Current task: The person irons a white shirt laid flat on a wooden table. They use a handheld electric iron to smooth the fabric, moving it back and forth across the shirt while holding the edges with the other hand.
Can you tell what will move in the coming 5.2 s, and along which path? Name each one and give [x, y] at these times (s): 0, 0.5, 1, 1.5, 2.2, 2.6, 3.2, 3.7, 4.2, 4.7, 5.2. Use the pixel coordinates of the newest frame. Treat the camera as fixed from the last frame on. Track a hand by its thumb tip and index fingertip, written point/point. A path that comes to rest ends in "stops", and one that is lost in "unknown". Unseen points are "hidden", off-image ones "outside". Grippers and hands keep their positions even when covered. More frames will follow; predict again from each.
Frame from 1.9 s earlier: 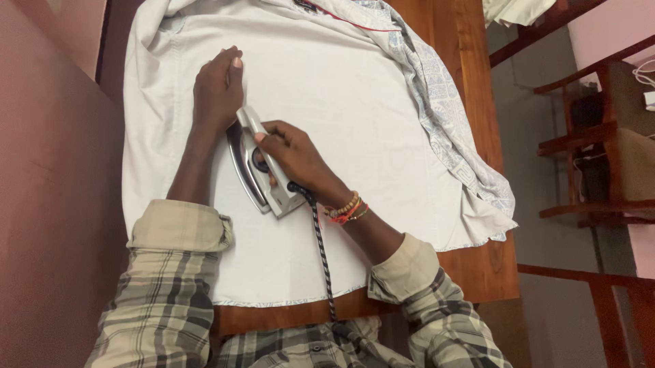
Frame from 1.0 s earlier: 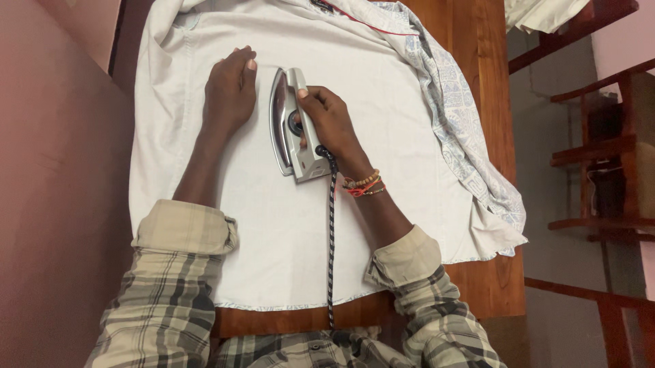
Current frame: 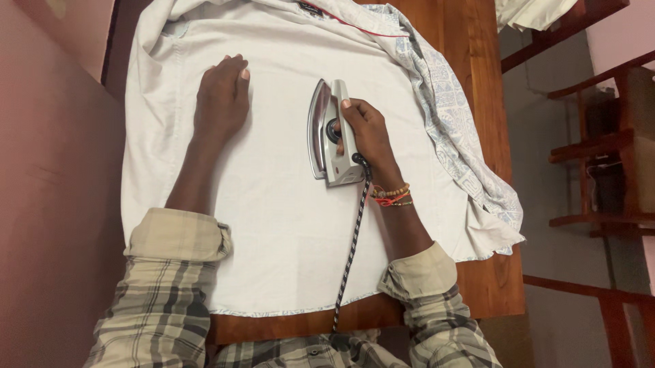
silver electric iron: [337, 135] [361, 139] [384, 141] [410, 144] [331, 150] [268, 133] [296, 108] [332, 95] [370, 109] [407, 99] [352, 117]
left hand: [243, 73]/[244, 63] [246, 73]/[246, 64] [246, 73]/[246, 63] [244, 73]/[245, 64] [242, 70]/[243, 60] [236, 65]/[236, 52] [246, 78]/[242, 60] [245, 79]/[240, 60] [246, 79]/[240, 60] [247, 79]/[241, 60] [234, 63]/[232, 49]
right hand: [345, 103]/[337, 110] [372, 108]/[364, 115] [402, 111]/[392, 118] [432, 115]/[420, 119] [334, 122]/[326, 124] [261, 99]/[255, 102] [295, 67]/[289, 78] [340, 57]/[333, 67] [384, 74]/[374, 86] [427, 62]/[415, 74] [361, 85]/[352, 90]

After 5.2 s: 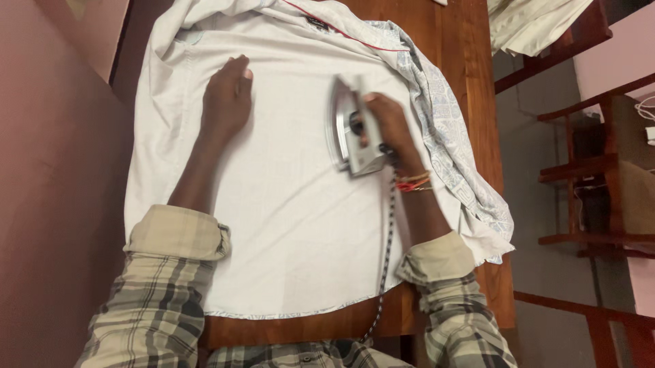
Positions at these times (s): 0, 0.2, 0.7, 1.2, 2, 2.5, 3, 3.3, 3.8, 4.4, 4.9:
silver electric iron: [358, 128] [298, 146] [260, 98] [294, 102] [352, 97] [395, 105] [385, 114] [296, 147] [257, 106] [285, 91] [333, 93]
left hand: [248, 73]/[247, 59] [231, 58]/[233, 48] [213, 51]/[224, 45] [233, 57]/[228, 43] [238, 61]/[231, 47] [239, 61]/[232, 47] [235, 57]/[231, 44] [212, 43]/[220, 36] [198, 40]/[210, 33] [241, 75]/[229, 51] [242, 75]/[226, 48]
right hand: [368, 98]/[358, 102] [301, 116]/[291, 118] [255, 60]/[249, 73] [293, 67]/[288, 79] [361, 65]/[353, 76] [413, 72]/[403, 86] [401, 89]/[391, 92] [299, 124]/[290, 122] [252, 70]/[247, 83] [284, 55]/[279, 70] [341, 62]/[333, 72]

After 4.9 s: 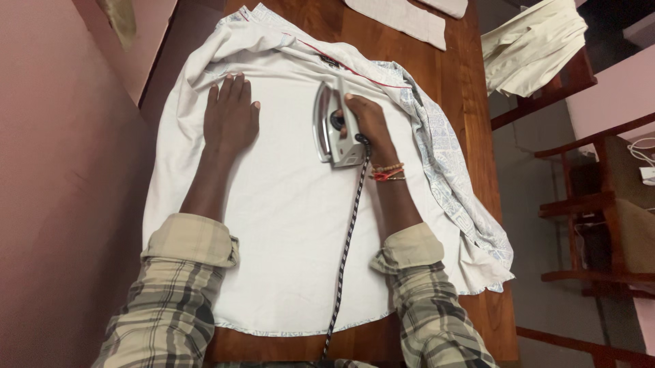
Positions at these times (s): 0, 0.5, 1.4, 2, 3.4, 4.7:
silver electric iron: [339, 124] [386, 132] [308, 172] [267, 175] [366, 173] [287, 232]
left hand: [257, 105]/[244, 81] [257, 106]/[245, 81] [242, 84]/[241, 72] [235, 78]/[236, 70] [240, 84]/[239, 74] [240, 84]/[238, 74]
right hand: [348, 97]/[339, 105] [401, 106]/[390, 114] [314, 152]/[302, 153] [264, 153]/[256, 152] [377, 152]/[367, 151] [288, 218]/[279, 210]

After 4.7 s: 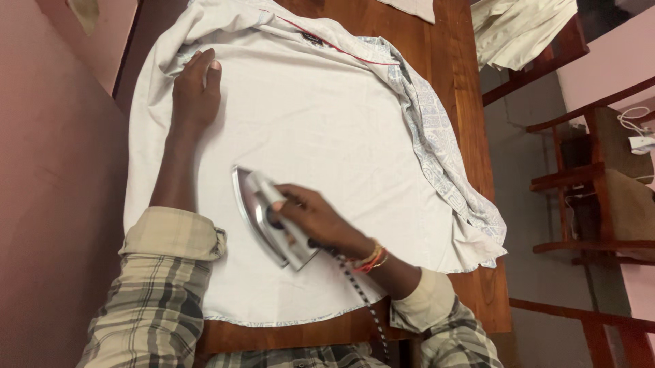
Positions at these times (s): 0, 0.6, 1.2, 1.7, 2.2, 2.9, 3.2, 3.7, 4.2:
silver electric iron: [276, 219] [294, 216] [364, 193] [410, 185] [362, 197] [251, 204] [283, 193] [306, 164] [350, 152]
left hand: [215, 64]/[213, 52] [216, 64]/[212, 53] [215, 66]/[212, 54] [214, 65]/[212, 53] [213, 64]/[210, 53] [216, 65]/[214, 53] [218, 65]/[213, 54] [228, 75]/[220, 58] [244, 93]/[231, 76]
right hand: [276, 204]/[267, 196] [297, 201]/[289, 194] [374, 176]/[364, 171] [426, 167]/[416, 166] [369, 181]/[360, 175] [249, 187]/[244, 177] [285, 175]/[277, 175] [309, 139]/[302, 145] [360, 126]/[353, 132]

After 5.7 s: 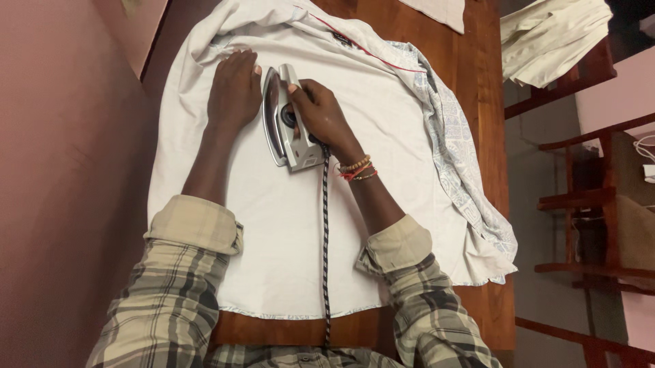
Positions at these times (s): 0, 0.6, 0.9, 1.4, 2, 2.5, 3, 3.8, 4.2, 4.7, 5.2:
silver electric iron: [293, 121] [337, 122] [355, 114] [382, 113] [402, 118] [299, 141] [284, 147] [336, 125] [379, 123] [407, 139] [276, 213]
right hand: [290, 86]/[289, 101] [344, 88]/[337, 99] [368, 80]/[359, 91] [402, 79]/[390, 92] [432, 85]/[417, 93] [310, 109]/[295, 112] [284, 113]/[272, 122] [346, 92]/[335, 101] [399, 93]/[384, 99] [431, 107]/[416, 113] [278, 188]/[266, 187]

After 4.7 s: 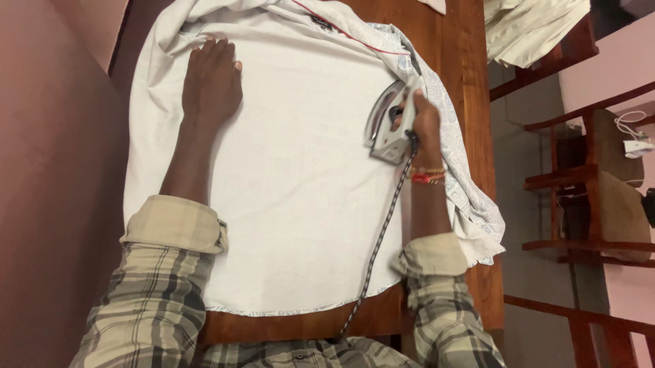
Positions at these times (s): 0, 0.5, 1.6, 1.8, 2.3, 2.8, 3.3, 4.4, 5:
silver electric iron: [394, 123] [262, 204] [328, 175] [348, 179] [394, 174] [403, 183] [263, 240] [352, 200] [406, 201]
right hand: [417, 89]/[402, 95] [263, 178]/[251, 178] [339, 147]/[326, 149] [363, 153]/[349, 152] [418, 150]/[401, 149] [425, 160]/[411, 156] [270, 222]/[255, 216] [366, 178]/[352, 175] [429, 180]/[413, 178]

